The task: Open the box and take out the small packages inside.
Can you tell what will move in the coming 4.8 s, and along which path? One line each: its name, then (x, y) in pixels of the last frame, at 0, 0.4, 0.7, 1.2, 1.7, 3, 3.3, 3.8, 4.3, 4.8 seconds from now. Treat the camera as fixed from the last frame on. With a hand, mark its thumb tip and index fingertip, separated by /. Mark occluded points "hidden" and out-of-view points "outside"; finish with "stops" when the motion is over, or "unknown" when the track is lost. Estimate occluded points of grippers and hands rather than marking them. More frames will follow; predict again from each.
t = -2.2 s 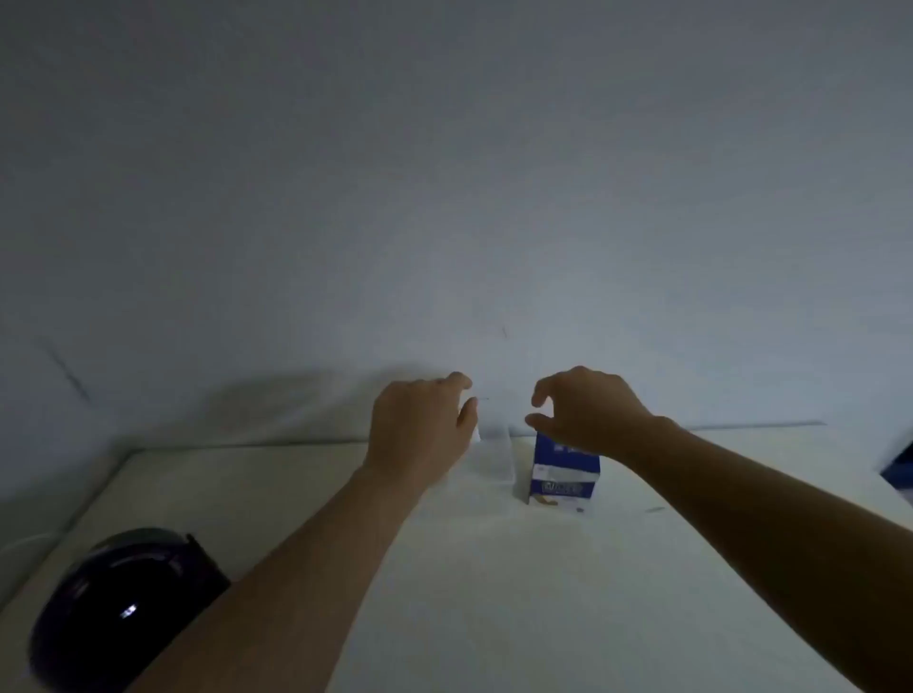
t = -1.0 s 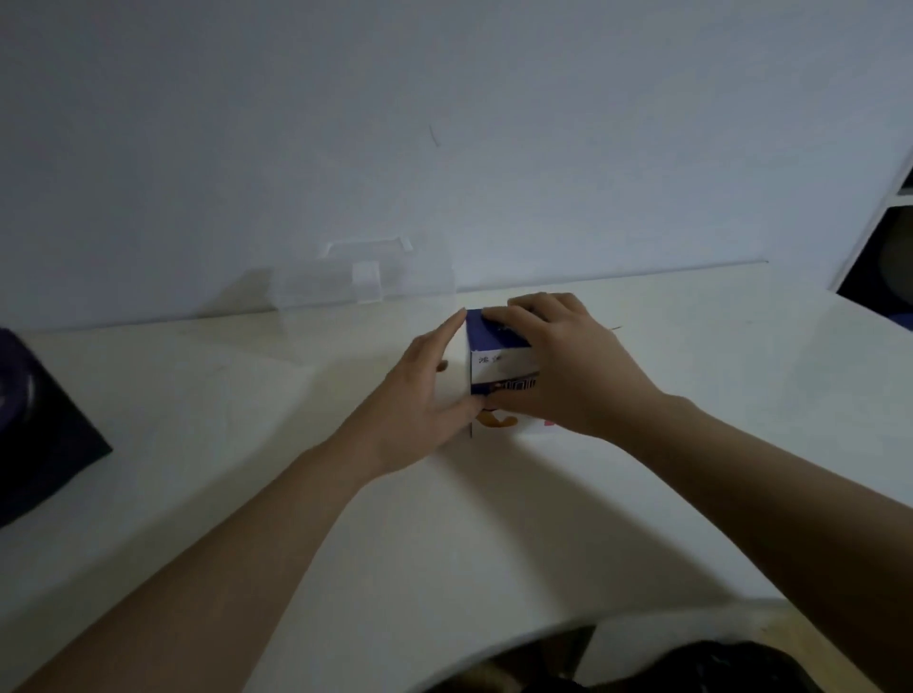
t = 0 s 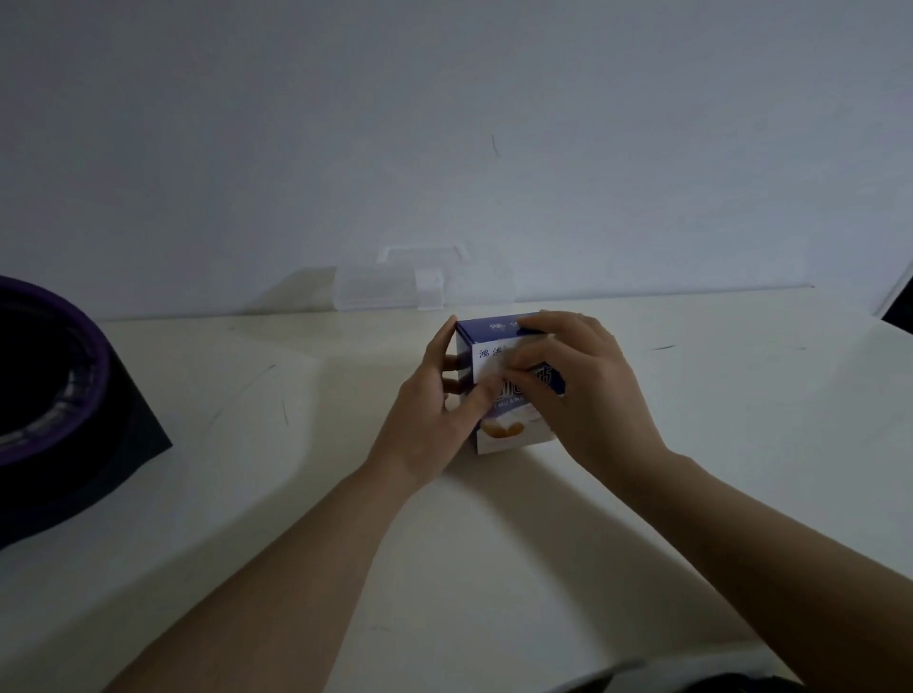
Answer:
blue and white cardboard bandage box: (508, 383) (505, 386) (505, 395) (501, 395) (514, 404) (524, 419) (528, 425) (513, 458) (502, 362) (502, 357)
left hand: (502, 371)/(459, 308) (508, 374)/(481, 310) (511, 356)/(509, 346) (496, 343)/(506, 332) (526, 364)/(467, 272) (451, 354)/(490, 302) (469, 394)/(517, 340) (521, 474)/(501, 332) (539, 419)/(476, 224) (492, 414)/(515, 247)
right hand: (511, 366)/(506, 364) (500, 341)/(512, 335) (489, 325)/(497, 314) (503, 366)/(504, 339) (542, 260)/(533, 300) (521, 347)/(540, 324) (496, 382)/(529, 368) (485, 454)/(485, 315) (519, 344)/(521, 325) (473, 376)/(496, 404)

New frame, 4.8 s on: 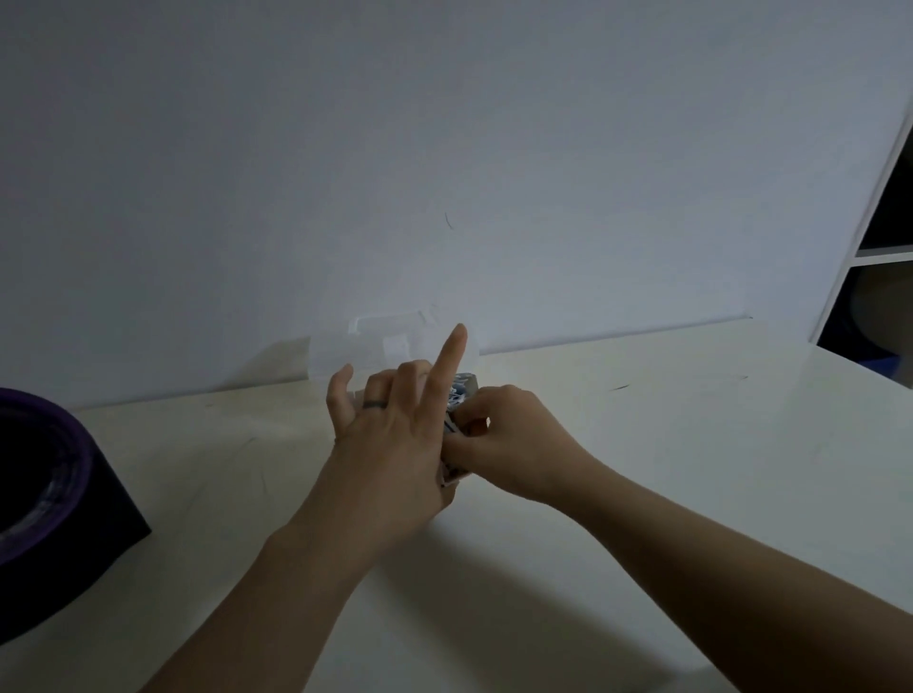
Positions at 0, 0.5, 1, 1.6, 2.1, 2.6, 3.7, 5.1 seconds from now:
blue and white cardboard bandage box: (454, 421) (438, 440) (408, 438) (389, 426) (403, 415) (420, 402) (362, 431) (437, 428)
pile of bandage packets: hidden (455, 426) (510, 440) (501, 473) stops
single blue and white bandage packet: hidden hidden (541, 592) (542, 594) (478, 560) stops
handful of bandage packets: hidden hidden hidden hidden hidden hidden (453, 427) (460, 524)
left hand: (458, 470)/(455, 328) (465, 455)/(427, 323) (425, 464)/(411, 354) (401, 450)/(385, 338) (431, 436)/(380, 297) (441, 462)/(409, 283) (378, 455)/(343, 317) (456, 469)/(434, 307)
right hand: (436, 437)/(459, 461) (453, 433)/(477, 452) (524, 428)/(517, 442) (548, 603)/(524, 555) (466, 492)/(458, 501) (408, 404)/(417, 335) (469, 414)/(458, 398) (472, 417)/(428, 407)

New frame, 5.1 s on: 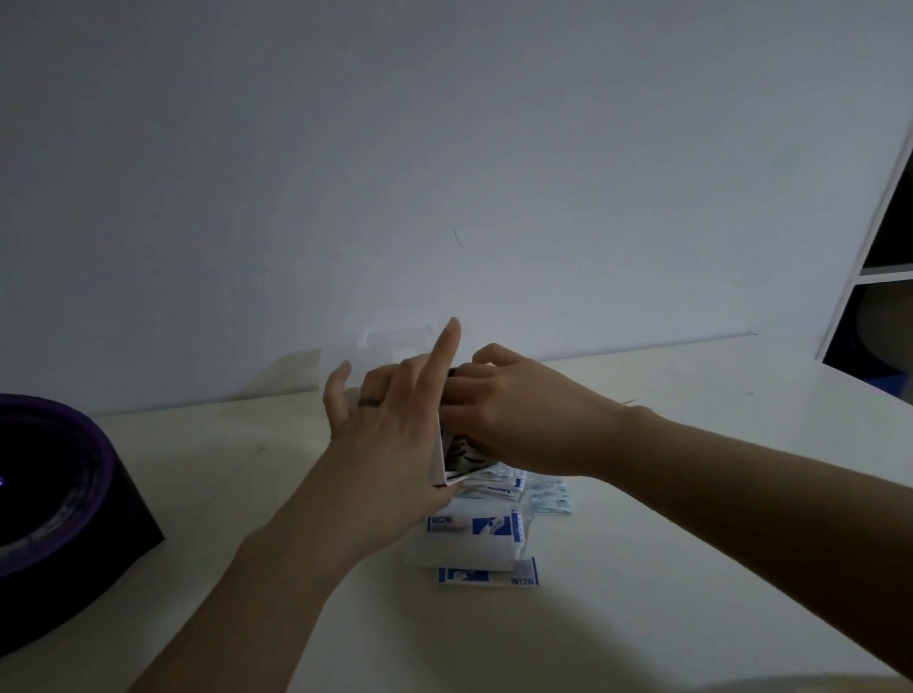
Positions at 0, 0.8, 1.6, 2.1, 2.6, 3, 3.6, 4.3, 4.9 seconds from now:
blue and white cardboard bandage box: (447, 440) (369, 429) (430, 415) (437, 419) (442, 423) (369, 376) (450, 401) (691, 389) (736, 394)
left hand: (464, 481)/(446, 324) (387, 459)/(350, 322) (406, 454)/(435, 301) (428, 447)/(452, 315) (423, 465)/(452, 316) (388, 446)/(350, 292) (479, 462)/(398, 303) (508, 478)/(460, 417) (534, 525)/(481, 418)
right hand: (480, 430)/(437, 419) (477, 451)/(468, 404) (411, 418)/(403, 405) (417, 441)/(417, 415) (440, 425)/(430, 408) (495, 365)/(476, 340) (459, 463)/(427, 336) (664, 398)/(734, 354) (489, 429)/(500, 393)

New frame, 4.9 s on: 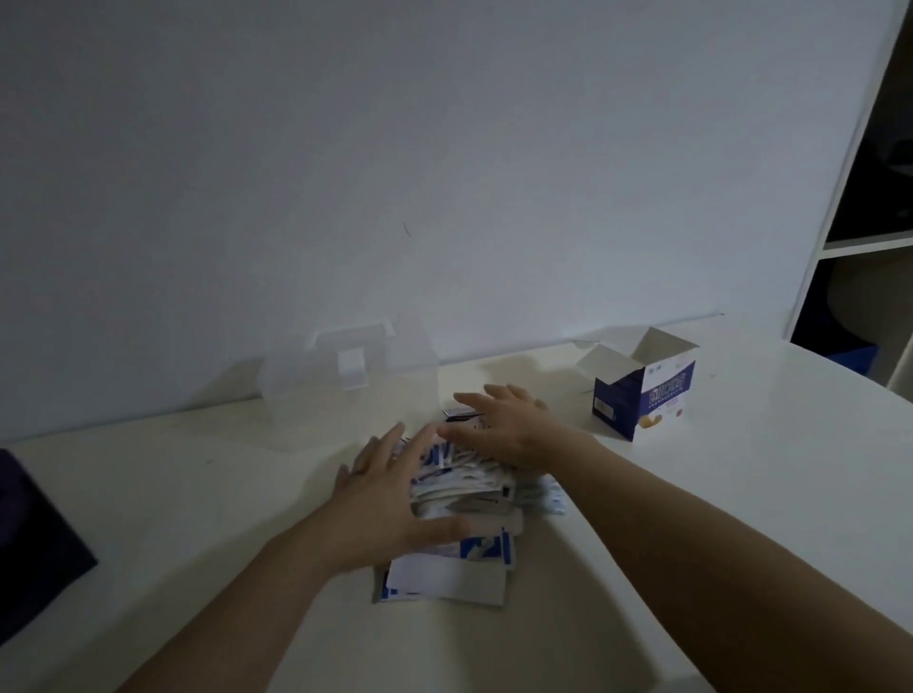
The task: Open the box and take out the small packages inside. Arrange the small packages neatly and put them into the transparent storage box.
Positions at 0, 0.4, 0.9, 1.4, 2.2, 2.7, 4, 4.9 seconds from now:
transparent plastic storage box: (351, 381) (351, 381) (351, 381) (351, 381) (304, 460) (311, 458) (321, 495) (320, 459)
pile of bandage packets: (464, 493) (489, 494) (576, 478) stops
left hand: (474, 528)/(431, 417) (489, 573)/(455, 447) (590, 529)/(547, 414) (336, 390)/(316, 358) (284, 483)/(225, 415) (278, 472)/(203, 414) (266, 464)/(255, 438) (272, 447)/(261, 415)
right hand: (440, 428)/(456, 389) (474, 453)/(482, 418) (570, 430)/(584, 402) (427, 374)/(445, 334) (328, 486)/(321, 379) (376, 440)/(363, 442) (328, 415)/(340, 392) (473, 400)/(466, 393)

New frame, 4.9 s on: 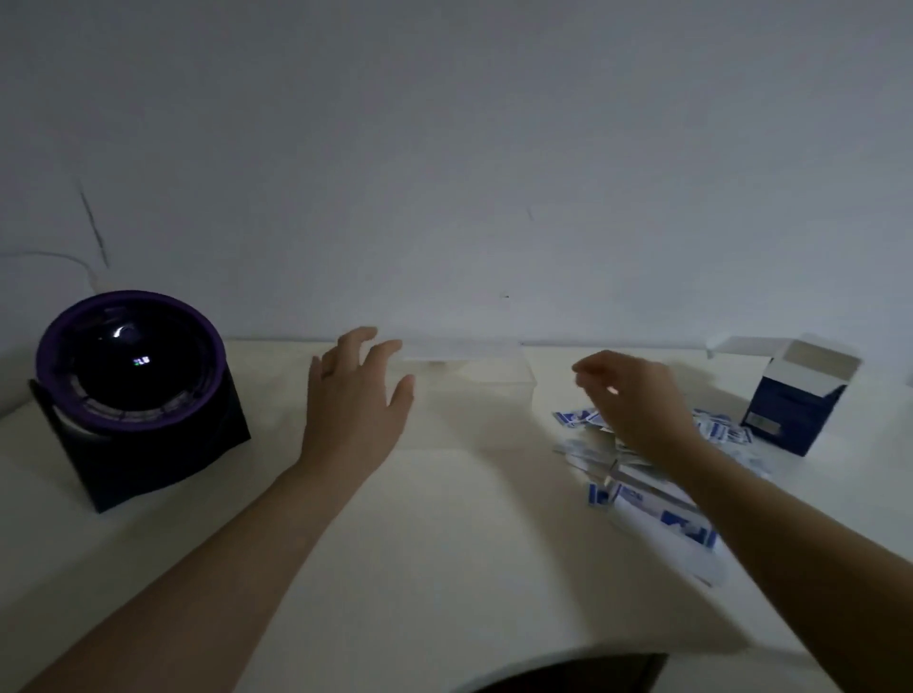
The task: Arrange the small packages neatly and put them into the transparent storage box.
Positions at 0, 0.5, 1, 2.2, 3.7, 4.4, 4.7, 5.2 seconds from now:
fanned bunch of bandage packets: hidden (615, 416) (642, 348) (483, 430) (453, 451) stops
left hand: (406, 372)/(396, 346) (566, 471)/(585, 458) (563, 429)/(581, 422) (488, 435)/(493, 416) (457, 416)/(478, 407) stops
right hand: (579, 371)/(571, 364) (627, 427)/(640, 419) (647, 367)/(645, 366) (498, 425)/(480, 432) (516, 385)/(509, 398) (582, 433)/(571, 406) (584, 431)/(573, 415) (554, 405)/(565, 407)

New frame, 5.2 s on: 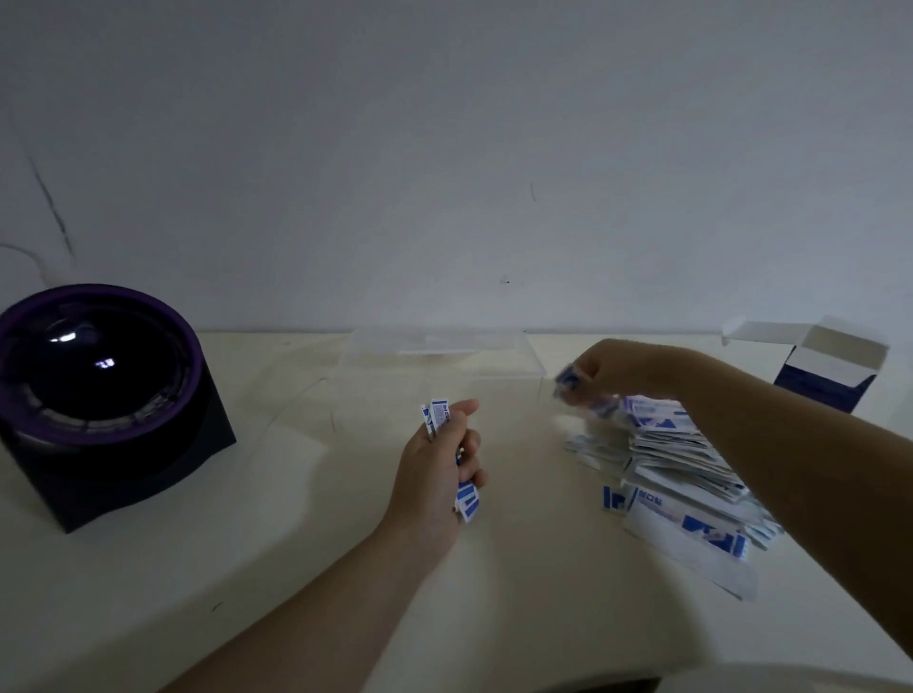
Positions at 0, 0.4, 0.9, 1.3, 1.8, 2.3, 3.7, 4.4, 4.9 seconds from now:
fanned bunch of bandage packets: (451, 457) (460, 454) (480, 452) (483, 458) (481, 465) (479, 467) (475, 472) (493, 472) (477, 472)
pair of bandage packets: (588, 393) (558, 384) hidden hidden hidden hidden hidden hidden hidden
white-backed bandage packet: (689, 552) (689, 552) (689, 552) (689, 552) (680, 545) (686, 544) (519, 518) stops
single blue and white bandage packet: hidden hidden hidden hidden hidden hidden (661, 496) (499, 443) (479, 447)
left hand: (461, 412)/(482, 405) (483, 393)/(498, 406) (500, 425)/(526, 419) (505, 431)/(533, 426) (480, 399)/(530, 424) (501, 442)/(507, 420) (485, 415)/(499, 385) (519, 426)/(532, 425) (495, 428)/(514, 399)
right hand: (562, 399)/(572, 400) (538, 359)/(544, 382) (549, 401)/(546, 403) (666, 566)/(673, 533) (663, 561)/(639, 524) (646, 552)/(634, 533) (631, 494)/(670, 489) (510, 436)/(492, 428) (658, 539)/(669, 494)

